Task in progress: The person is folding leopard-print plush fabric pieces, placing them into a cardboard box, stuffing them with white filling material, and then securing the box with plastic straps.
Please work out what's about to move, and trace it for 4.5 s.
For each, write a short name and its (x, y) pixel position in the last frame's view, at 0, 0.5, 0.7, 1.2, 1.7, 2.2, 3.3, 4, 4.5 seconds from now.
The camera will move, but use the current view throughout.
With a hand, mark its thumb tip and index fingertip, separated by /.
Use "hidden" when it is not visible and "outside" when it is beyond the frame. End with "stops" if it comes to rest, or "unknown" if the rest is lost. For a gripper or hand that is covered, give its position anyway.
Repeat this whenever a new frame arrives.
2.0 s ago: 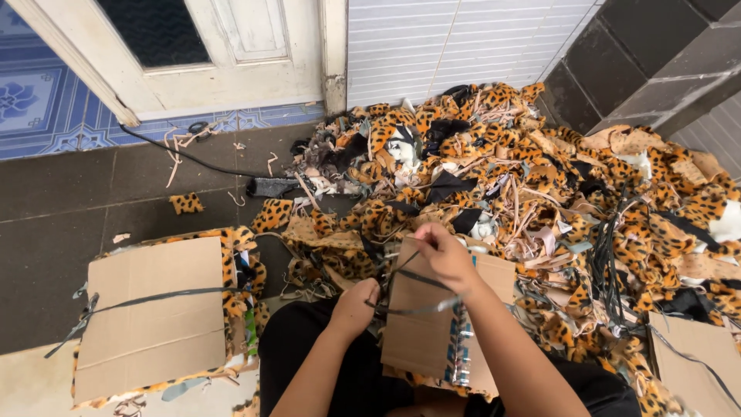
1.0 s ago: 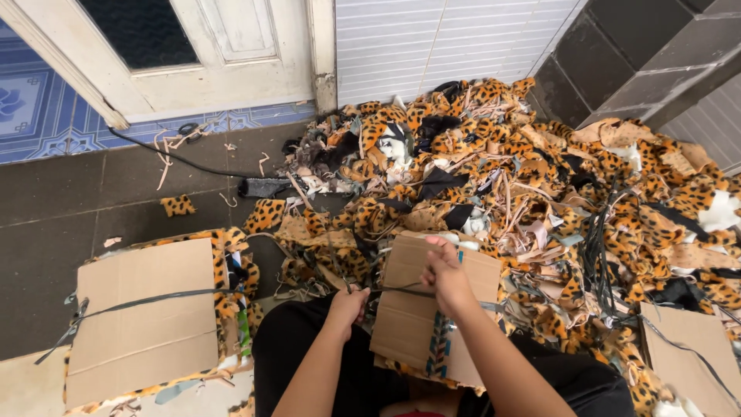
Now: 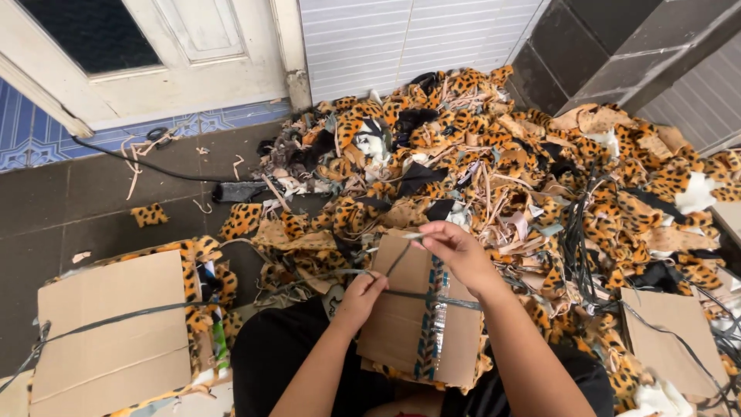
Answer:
cardboard fabric bundle with teal patterned tape: (421, 310) (424, 306) (437, 301) (435, 292) (439, 296) (447, 299) (462, 301) (465, 310) (460, 311)
dark plastic tying strap: (398, 290) (394, 292) (405, 292) (406, 288) (393, 286) (410, 291) (423, 255) (453, 273) (445, 289)
left hand: (383, 277)/(387, 287) (370, 277)/(376, 289) (383, 285)/(387, 297) (383, 281)/(387, 293) (345, 272)/(353, 294) (358, 264)/(360, 285) (434, 273)/(434, 265) (429, 262)/(443, 288) (406, 258)/(411, 292)
right hand: (419, 241)/(414, 227) (476, 256)/(477, 271) (474, 237)/(476, 255) (458, 220)/(476, 211) (409, 248)/(415, 271) (433, 244)/(434, 247) (429, 261)/(435, 274) (482, 246)/(486, 273) (468, 250)/(484, 270)

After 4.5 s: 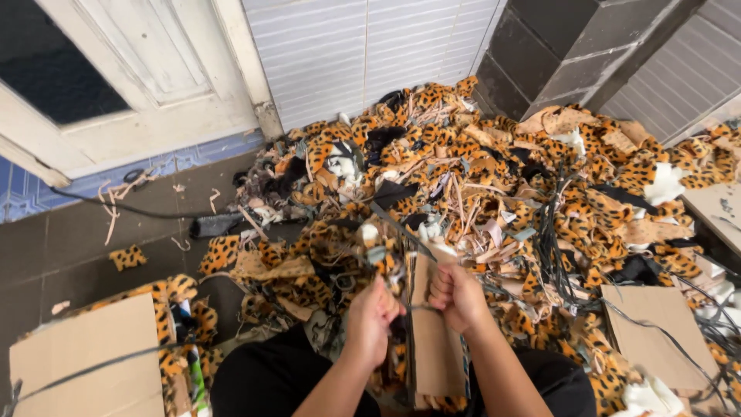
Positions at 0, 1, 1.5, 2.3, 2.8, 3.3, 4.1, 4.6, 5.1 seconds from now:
cardboard fabric bundle with teal patterned tape: (433, 329) (445, 336) (445, 336) (399, 330) (385, 322) (398, 340) (440, 305) (425, 311) (446, 321)
dark plastic tying strap: (421, 307) (442, 318) (453, 339) (376, 315) (369, 310) (383, 327) (442, 293) (427, 294) (437, 306)
left hand: (377, 280)/(382, 314) (427, 308)/(440, 308) (432, 314)/(437, 321) (342, 300)/(337, 304) (350, 286)/(328, 292) (404, 254)/(392, 242) (394, 268)/(370, 292) (373, 281)/(373, 301) (398, 309)/(393, 319)
right hand: (440, 266)/(456, 286) (461, 350)/(466, 361) (441, 316)/(417, 305) (463, 284)/(467, 265) (438, 295)/(426, 307) outside (494, 282)/(497, 305) (501, 249)/(466, 261) (518, 260)/(476, 283)

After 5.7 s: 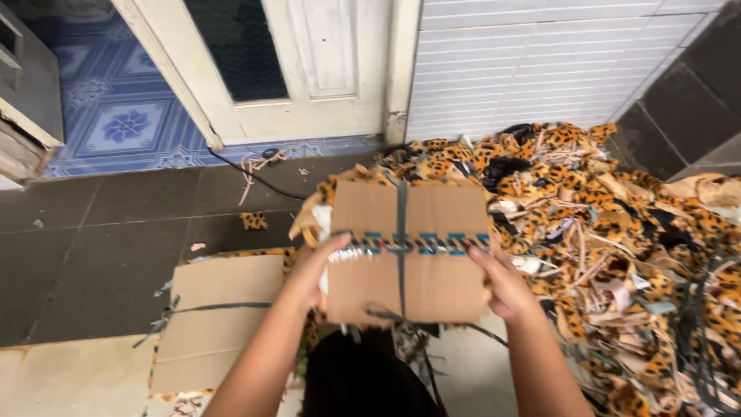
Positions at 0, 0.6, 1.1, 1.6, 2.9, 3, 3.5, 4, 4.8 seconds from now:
cardboard fabric bundle with teal patterned tape: (405, 250) (256, 188) (267, 220) (283, 207) stops
dark plastic tying strap: (402, 250) (242, 181) (253, 216) stops
clump of leopard, black and white fabric scraps: (527, 264) (527, 264) (527, 264) (527, 264) (445, 226) (453, 236) (458, 257) stops
bunch of black plastic straps: (697, 330) (697, 330) (697, 330) (697, 330) (697, 330) (697, 330) (697, 330) (706, 332) (621, 368)
left hand: (356, 228)/(333, 235) (202, 163)/(200, 181) (214, 204)/(183, 207) (449, 290)/(442, 270) (445, 270)/(449, 258) (454, 304)/(468, 286) (425, 336)/(425, 335) (521, 406)/(509, 405) (639, 372)/(638, 376)
right hand: (453, 231)/(480, 219) (285, 170)/(308, 161) (323, 238)/(334, 221) (533, 339)/(528, 332) (592, 318)/(586, 310) (582, 357)/(553, 328) (655, 366)/(650, 364) (687, 339)/(727, 343) outside/(664, 382)

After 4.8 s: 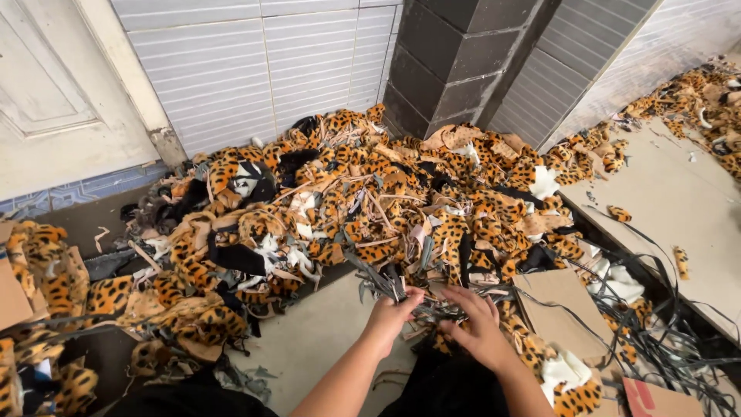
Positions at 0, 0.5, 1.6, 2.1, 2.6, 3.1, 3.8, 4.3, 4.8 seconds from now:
bunch of black plastic straps: (411, 297) (412, 298) (409, 292) (430, 286) (456, 295) (391, 305) (391, 305) (396, 284) (437, 216)
single long dark plastic strap: hidden hidden hidden (494, 331) (488, 301) (418, 301) (341, 307) (355, 354) (362, 355)
left hand: (420, 293)/(423, 296) (424, 306)/(423, 306) (417, 294)/(414, 303) (405, 272)/(411, 276) (459, 271)/(448, 242) (370, 312)/(363, 266) (162, 316)/(156, 316) (289, 337)/(293, 340) (304, 362)/(314, 365)
right hand: (442, 323)/(441, 292) (431, 318)/(429, 313) (424, 319)/(429, 310) (501, 337)/(499, 343) (492, 300)/(488, 294) (419, 311)/(418, 312) (481, 311)/(477, 309) (378, 289)/(388, 283) (419, 220)/(422, 218)

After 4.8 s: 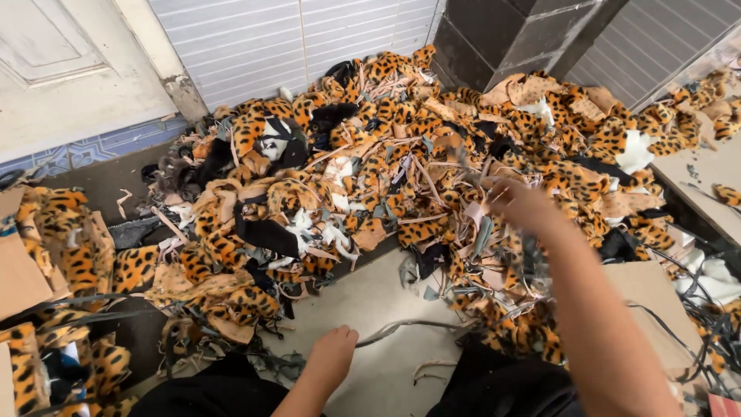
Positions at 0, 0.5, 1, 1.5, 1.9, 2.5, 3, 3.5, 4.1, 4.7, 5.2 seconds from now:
bunch of black plastic straps: (509, 203) (562, 217) stops
single long dark plastic strap: (394, 326) (391, 306) (380, 300) (324, 296) (324, 296) (324, 296) (324, 296) (324, 296) (324, 296) (324, 296) (330, 311)
plain square cardboard sheet: (651, 310) (651, 310) (651, 310) (643, 309) (641, 307) (504, 279) (370, 303) (384, 290) (374, 309) (385, 310) (386, 294)
left hand: (340, 348)/(351, 352) (373, 315)/(373, 322) (348, 300)/(344, 299) (558, 322)/(561, 321) (587, 330)/(591, 337) (416, 268)/(440, 276) (349, 337)/(326, 321) (315, 337)/(313, 315) (321, 355)/(306, 329) (337, 361)/(338, 336) (325, 335)/(322, 319)
right hand: (486, 207)/(488, 202) (400, 325)/(391, 292) (424, 298)/(426, 302) (595, 311)/(592, 305) (614, 329)/(608, 323) (606, 329)/(563, 300) (406, 328)/(412, 315) (443, 299)/(449, 288) (406, 360)/(403, 332) (434, 305)/(431, 308) (436, 304)/(441, 292)

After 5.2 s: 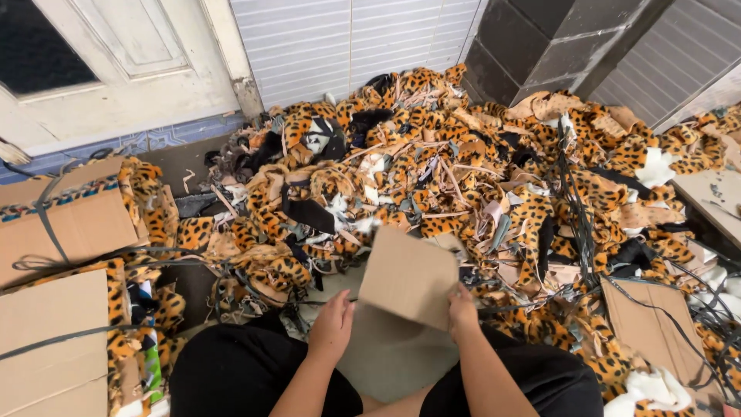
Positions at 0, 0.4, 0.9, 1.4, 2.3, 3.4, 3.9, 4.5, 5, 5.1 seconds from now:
single long dark plastic strap: (352, 300) (329, 306) (322, 311) (322, 297) stops
plain square cardboard sheet: (409, 278) (393, 299) (392, 310) stops
small leopard-print fabric piece: hidden hidden hidden hidden hidden (403, 284) (393, 300) (390, 308) stops
left hand: (353, 303)/(350, 291) (336, 320)/(344, 307) (345, 327)/(345, 304) (359, 351)/(343, 307) (372, 320)/(356, 291) (387, 274)/(394, 274) (372, 297)/(359, 286) (363, 299)/(358, 285) (347, 310)/(361, 297) (348, 308)/(359, 296)
right hand: (454, 292)/(460, 283) (440, 296)/(437, 285) (451, 324)/(441, 307) (453, 315)/(447, 302) (439, 274)/(440, 259) (407, 307)/(406, 273) (422, 294)/(429, 279) (420, 306)/(421, 294) (408, 297)/(411, 304) (402, 303)/(403, 295)

